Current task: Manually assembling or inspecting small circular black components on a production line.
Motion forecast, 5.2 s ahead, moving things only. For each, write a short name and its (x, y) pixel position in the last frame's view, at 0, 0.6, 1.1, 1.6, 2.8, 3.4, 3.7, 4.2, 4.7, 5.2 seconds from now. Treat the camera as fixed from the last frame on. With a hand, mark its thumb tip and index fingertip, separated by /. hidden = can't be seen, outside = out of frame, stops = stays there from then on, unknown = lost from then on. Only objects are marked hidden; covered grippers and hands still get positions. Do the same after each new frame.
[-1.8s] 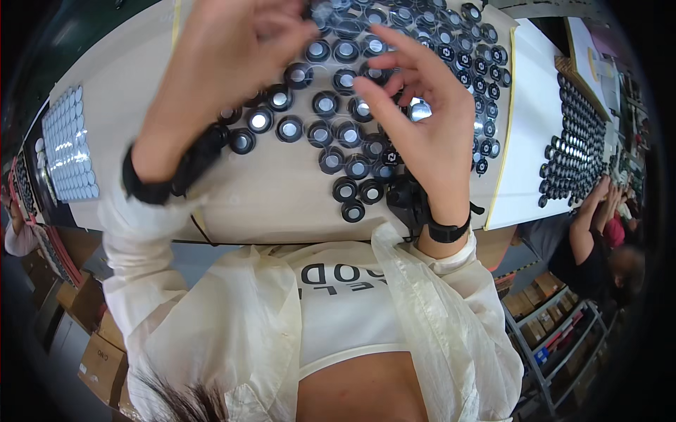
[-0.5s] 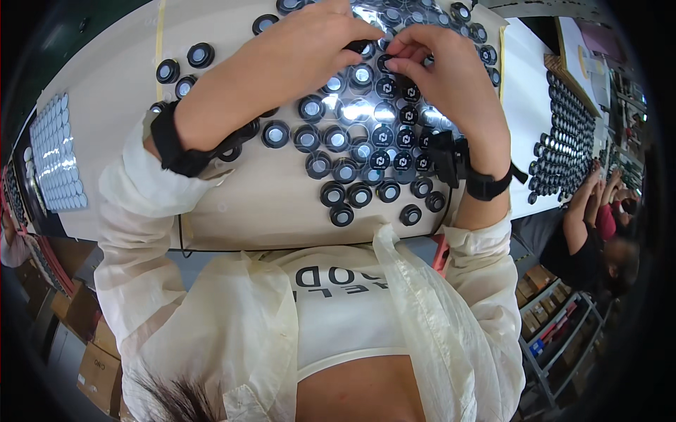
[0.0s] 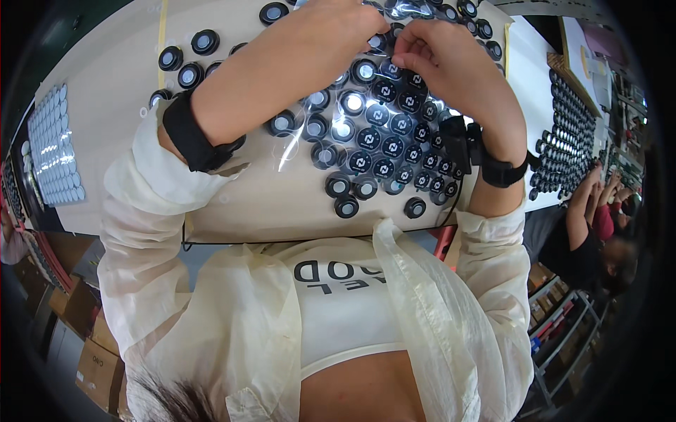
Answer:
black round component: (361, 31) (357, 35) (353, 39) (364, 68) (370, 74) (366, 82) (359, 66) hidden hidden hidden
black round component: (274, 14) (274, 14) (274, 14) (274, 14) (274, 14) (274, 14) (274, 14) (274, 14) (266, 10) (338, 26)
round black logo sticker: hidden (406, 54) (412, 78) (380, 78) (375, 77) (368, 84) (362, 69) hidden hidden hidden
left hand: (366, 50)/(372, 37) (360, 45)/(380, 24) (345, 82)/(376, 38) (352, 100)/(367, 47) (356, 105)/(363, 48) (348, 108)/(364, 52) (346, 89)/(361, 45) outside (255, 26)/outside (377, 64)/(410, 34)
right hand: (401, 54)/(403, 53) (411, 75)/(415, 71) (423, 88)/(427, 64) (392, 82)/(395, 64) (393, 83)/(388, 57) (381, 90)/(379, 80) (377, 80)/(380, 72) (431, 76)/(434, 63) (430, 81)/(431, 58) (420, 51)/(422, 44)

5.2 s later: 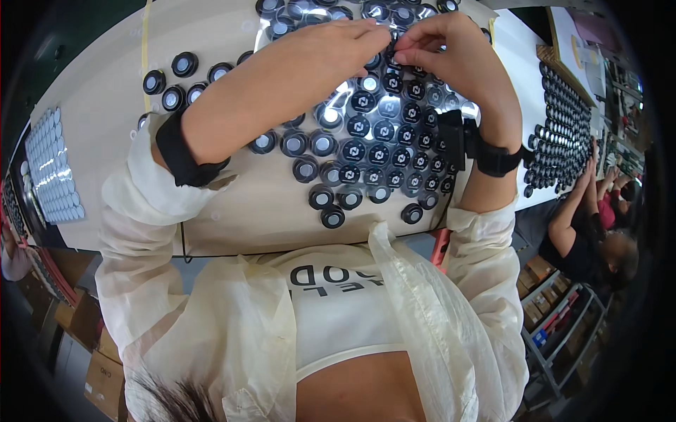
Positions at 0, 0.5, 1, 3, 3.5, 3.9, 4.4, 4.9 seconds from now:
black round component: (320, 35) (383, 57) (378, 63) (346, 77) hidden hidden hidden hidden
black round component: (221, 74) (221, 74) (221, 74) (221, 74) (221, 74) (229, 68) (352, 91) (351, 83)
round black logo sticker: hidden (401, 70) (414, 92) (349, 78) hidden hidden hidden hidden
left hand: (360, 71)/(391, 39) (370, 66)/(399, 41) (358, 45)/(381, 41) (337, 100)/(349, 53) outside (211, 86)/(233, 51) (328, 86)/(351, 58) (350, 86)/(374, 62)
right hand: (403, 55)/(406, 47) (412, 77)/(420, 67) (429, 96)/(434, 80) (364, 89)/(364, 73) (433, 84)/(433, 64) (422, 113)/(422, 88) (397, 89)/(399, 71) (392, 86)/(396, 66)

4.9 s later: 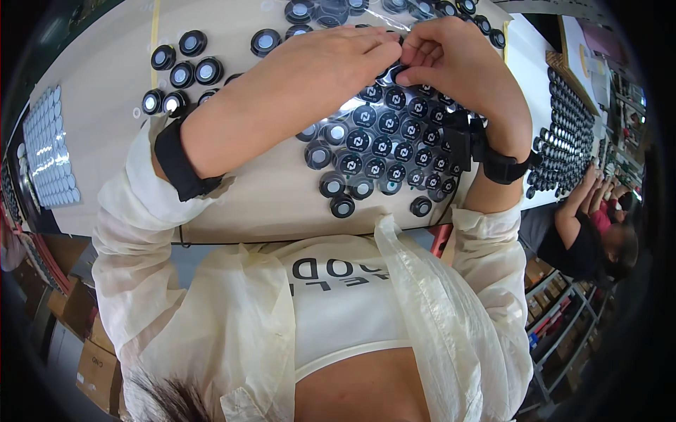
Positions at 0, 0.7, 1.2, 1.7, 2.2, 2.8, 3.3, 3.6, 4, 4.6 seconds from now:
black round component: (366, 69) (368, 48) (350, 68) (356, 71) (358, 72) (346, 38) hidden hidden hidden hidden
black round component: (192, 43) (192, 43) (192, 43) (192, 43) (192, 43) (192, 43) (192, 43) (196, 44) (320, 85) (323, 83)
round black logo sticker: (399, 72) (417, 89) (373, 69) (362, 74) (363, 74) (348, 40) hidden hidden hidden hidden
left hand: (360, 75)/(386, 52) (347, 56)/(378, 18) (334, 97)/(347, 28) (328, 100)/(349, 41) (332, 101)/(352, 41) (323, 56)/(336, 16) outside (174, 58)/(207, 30) (295, 88)/(319, 58) (320, 101)/(337, 75)
right hand: (402, 78)/(406, 58) (423, 101)/(435, 79) (389, 81)/(391, 61) (378, 84)/(383, 66) (379, 82)/(383, 62) (361, 82)/(364, 46) (430, 101)/(430, 70) (394, 100)/(395, 80) (371, 96)/(373, 81) (368, 93)/(371, 79)

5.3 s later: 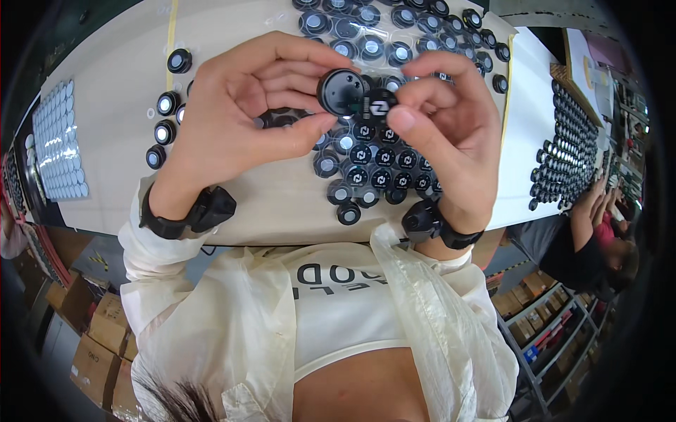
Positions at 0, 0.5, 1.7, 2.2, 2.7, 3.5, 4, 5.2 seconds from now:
black round component: (342, 92) (358, 95) hidden hidden hidden hidden hidden hidden
black round component: (180, 60) (180, 60) (180, 60) (180, 60) (299, 81) (347, 90) (350, 103) (354, 99)
round black logo sticker: (379, 107) (364, 96) hidden hidden hidden hidden hidden hidden
round black logo sticker: hidden hidden hidden hidden hidden (357, 148) (390, 114) (361, 99)
left hand: (324, 122)/(339, 56) (336, 118)/(351, 65) outside (175, 31)/(176, 11) (286, 94)/(300, 57) (345, 101)/(361, 72) (337, 130)/(354, 70) (330, 125)/(345, 68)
right hand: (397, 113)/(402, 87) (382, 101)/(379, 80) (361, 91)/(372, 34) (424, 108)/(425, 81) (376, 131)/(378, 117) (374, 150)/(379, 144) (399, 116)/(404, 101) (380, 112)/(372, 78)

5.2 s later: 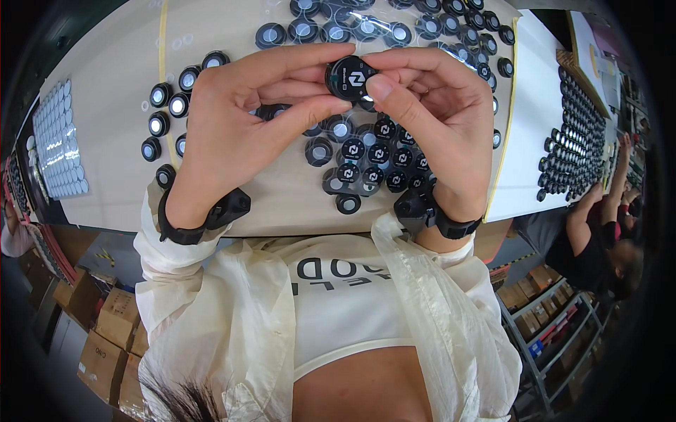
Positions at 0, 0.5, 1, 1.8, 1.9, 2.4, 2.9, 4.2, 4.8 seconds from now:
black round component: (348, 78) (347, 78) (340, 63) hidden hidden hidden hidden hidden hidden
black round component: (215, 61) (215, 61) (215, 61) hidden hidden hidden hidden (339, 78) (328, 68)
round black logo sticker: (356, 79) (354, 79) (348, 63) hidden hidden hidden hidden hidden hidden
round black logo sticker: hidden hidden hidden hidden hidden (354, 147) (349, 185) (348, 79) (335, 68)
left hand: (325, 108)/(340, 49) (326, 107)/(339, 50) (329, 86)/(336, 33) (201, 77)/(235, 52) (205, 84)/(235, 59) (326, 116)/(356, 89) (329, 106)/(354, 83) (312, 98)/(330, 48) (310, 83)/(325, 40)
right hand: (377, 92)/(368, 57) (369, 90)/(366, 59) (362, 81)/(366, 51) (399, 130)/(401, 107) (386, 142)/(387, 119) (365, 149)/(369, 131) (371, 175)/(375, 169) (366, 90)/(358, 58) (347, 85)/(345, 57)

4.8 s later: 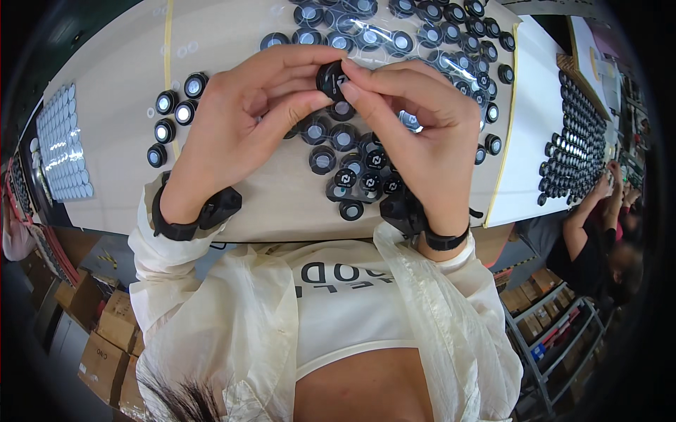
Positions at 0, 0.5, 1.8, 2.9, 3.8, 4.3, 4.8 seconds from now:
black round component: (225, 110) (225, 110) (219, 109) hidden (359, 97) (361, 95) (356, 93)
round black logo sticker: hidden hidden hidden (385, 113) (381, 96) (370, 96) (362, 93)
left hand: (315, 95)/(329, 52) outside (214, 125)/(229, 81) (346, 108)/(392, 77) (349, 127)/(359, 64) (350, 122)/(349, 63) (345, 116)/(350, 65)
right hand: (351, 97)/(349, 69) (366, 108)/(382, 35) (414, 163)/(415, 134) (396, 124)/(402, 114) (394, 108)/(398, 75) (385, 104)/(387, 79) (371, 99)/(377, 83)

